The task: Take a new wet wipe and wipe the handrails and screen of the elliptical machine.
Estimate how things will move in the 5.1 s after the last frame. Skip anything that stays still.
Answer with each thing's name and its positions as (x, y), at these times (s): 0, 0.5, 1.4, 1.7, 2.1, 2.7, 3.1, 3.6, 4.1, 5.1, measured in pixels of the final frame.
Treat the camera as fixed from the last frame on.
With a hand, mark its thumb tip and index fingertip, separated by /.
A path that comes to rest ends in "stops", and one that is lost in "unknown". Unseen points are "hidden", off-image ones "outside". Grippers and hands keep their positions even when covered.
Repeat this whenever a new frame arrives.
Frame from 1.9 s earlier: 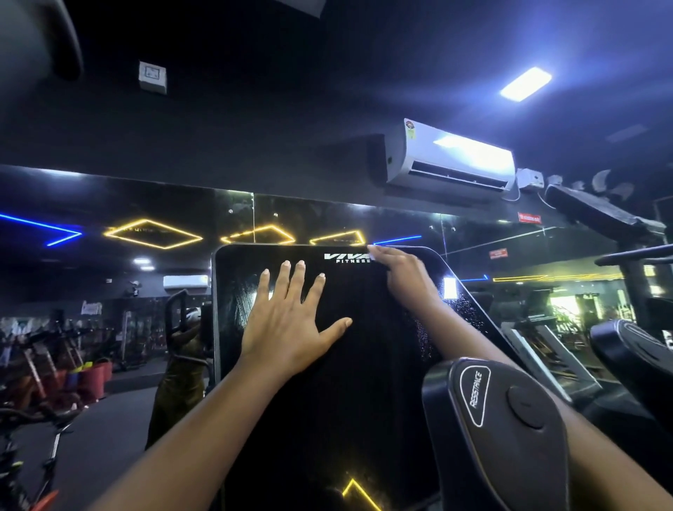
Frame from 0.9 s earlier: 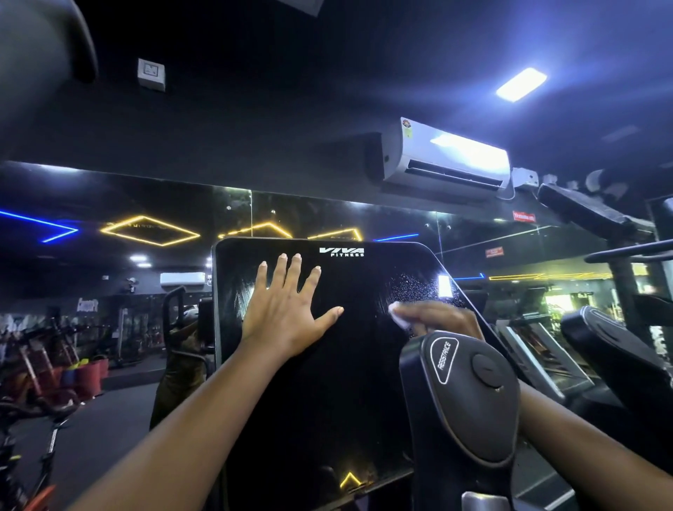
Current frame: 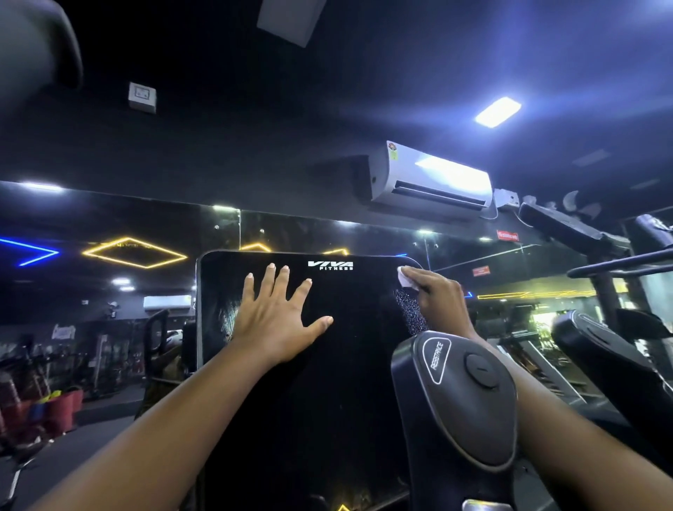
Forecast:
white wet wipe: (405, 277) (417, 332) (438, 304) (400, 271) (436, 315) (414, 275) (487, 349) (406, 267) (458, 340) (387, 305)
left hand: (330, 310)/(309, 268) (373, 311)/(362, 275) stops
right hand: (420, 290)/(400, 270) (428, 356)/(413, 336) (456, 315)/(433, 297) (425, 281)/(399, 262) (458, 336)/(436, 318) (445, 291)/(414, 272) (497, 352)/(483, 344) (438, 285)/(407, 266) (471, 341)/(451, 329) (412, 325)/(382, 303)

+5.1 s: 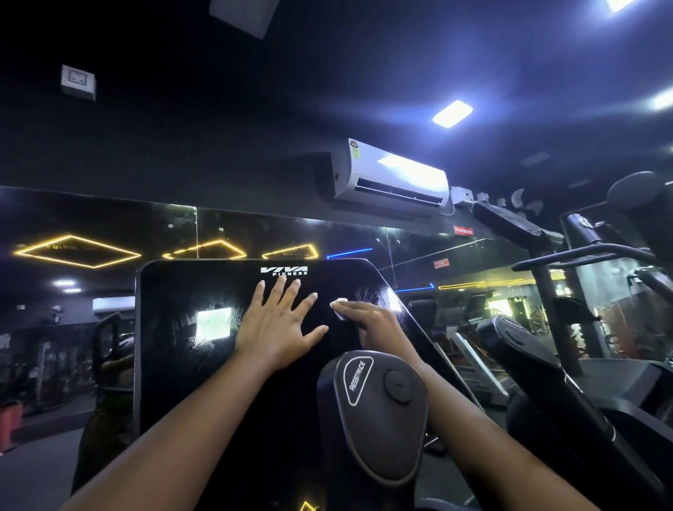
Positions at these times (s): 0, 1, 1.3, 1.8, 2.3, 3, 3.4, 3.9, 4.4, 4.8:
white wet wipe: (340, 309) (400, 399) (400, 332) (449, 415) (420, 350) (463, 409) (395, 435) (392, 405) (409, 365) (375, 373)
left hand: (325, 321)/(316, 282) (330, 405)/(300, 335) (313, 426)/(297, 351) (307, 462)/(296, 374) unknown
right hand: (363, 327)/(335, 307) (435, 418)/(393, 397) (413, 344)/(394, 324) (478, 438)/(443, 408) (453, 373)/(420, 347) (488, 429)/(462, 396) (421, 464)/(392, 441) (418, 433)/(388, 403) (430, 383)/(408, 358) (393, 448)/(365, 440)

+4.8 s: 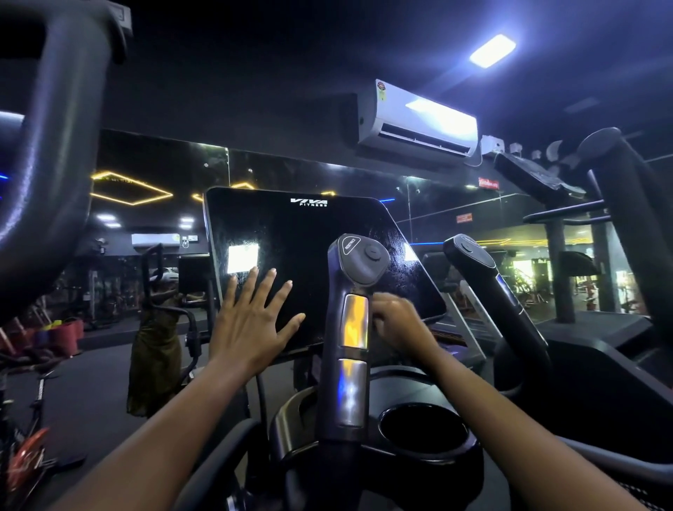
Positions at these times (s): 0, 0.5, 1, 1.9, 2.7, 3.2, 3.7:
white wet wipe: (372, 277) (328, 277) (321, 274) hidden hidden (416, 273) (275, 322)
left hand: (302, 313)/(287, 276) (302, 311)/(288, 271) (298, 319)/(283, 280) (294, 324)/(284, 280) (300, 325)/(284, 285) (280, 342)/(259, 299) (222, 322)/(195, 313)
right hand: (378, 320)/(359, 311) (362, 286)/(350, 277) (332, 284)/(332, 285) (375, 347)/(370, 346) (383, 329)/(362, 329) (425, 284)/(419, 249) (288, 335)/(285, 304)

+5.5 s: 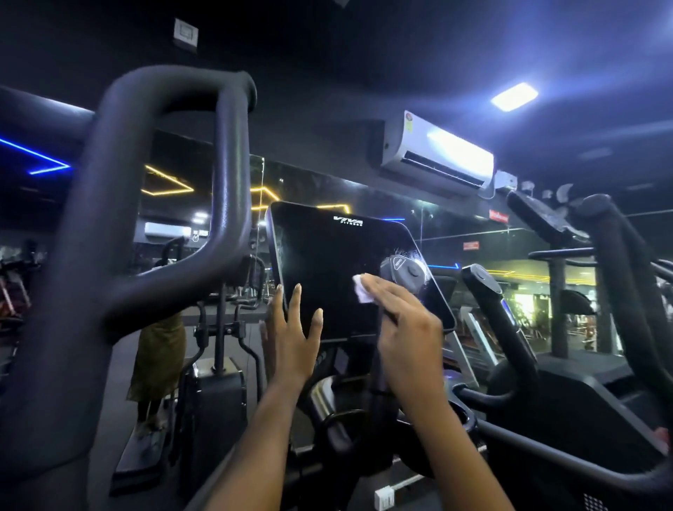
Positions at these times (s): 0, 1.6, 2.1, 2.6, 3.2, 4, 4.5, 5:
white wet wipe: (363, 289) hidden hidden (344, 325) (325, 325) hidden hidden (346, 252)
left hand: (325, 307)/(300, 283) (334, 313)/(319, 294) (336, 312)/(320, 295) (335, 310)/(319, 295) (310, 305)/(291, 281) (327, 280)/(307, 252) unknown

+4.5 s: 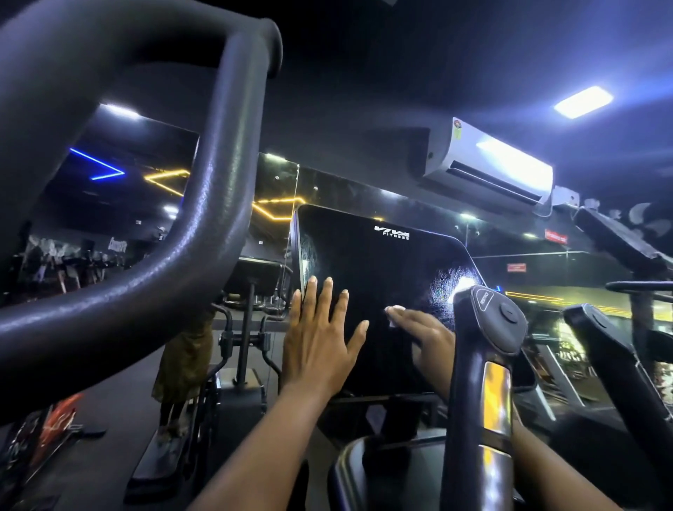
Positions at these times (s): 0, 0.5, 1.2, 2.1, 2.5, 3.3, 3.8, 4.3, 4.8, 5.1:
white wet wipe: hidden (389, 271) (347, 267) (329, 336) (361, 311) (346, 339) (335, 358) (414, 393) outside outside

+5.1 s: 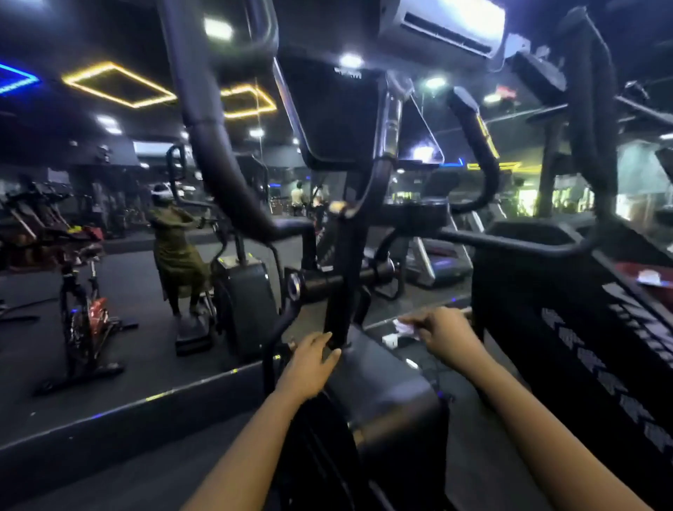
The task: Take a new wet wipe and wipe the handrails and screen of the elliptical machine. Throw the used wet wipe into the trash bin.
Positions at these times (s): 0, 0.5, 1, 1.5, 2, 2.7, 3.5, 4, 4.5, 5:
white wet wipe: (405, 328) outside hidden hidden hidden hidden hidden hidden hidden hidden
left hand: (338, 356)/(329, 338) outside outside unknown
right hand: (413, 334)/(400, 324) outside unknown

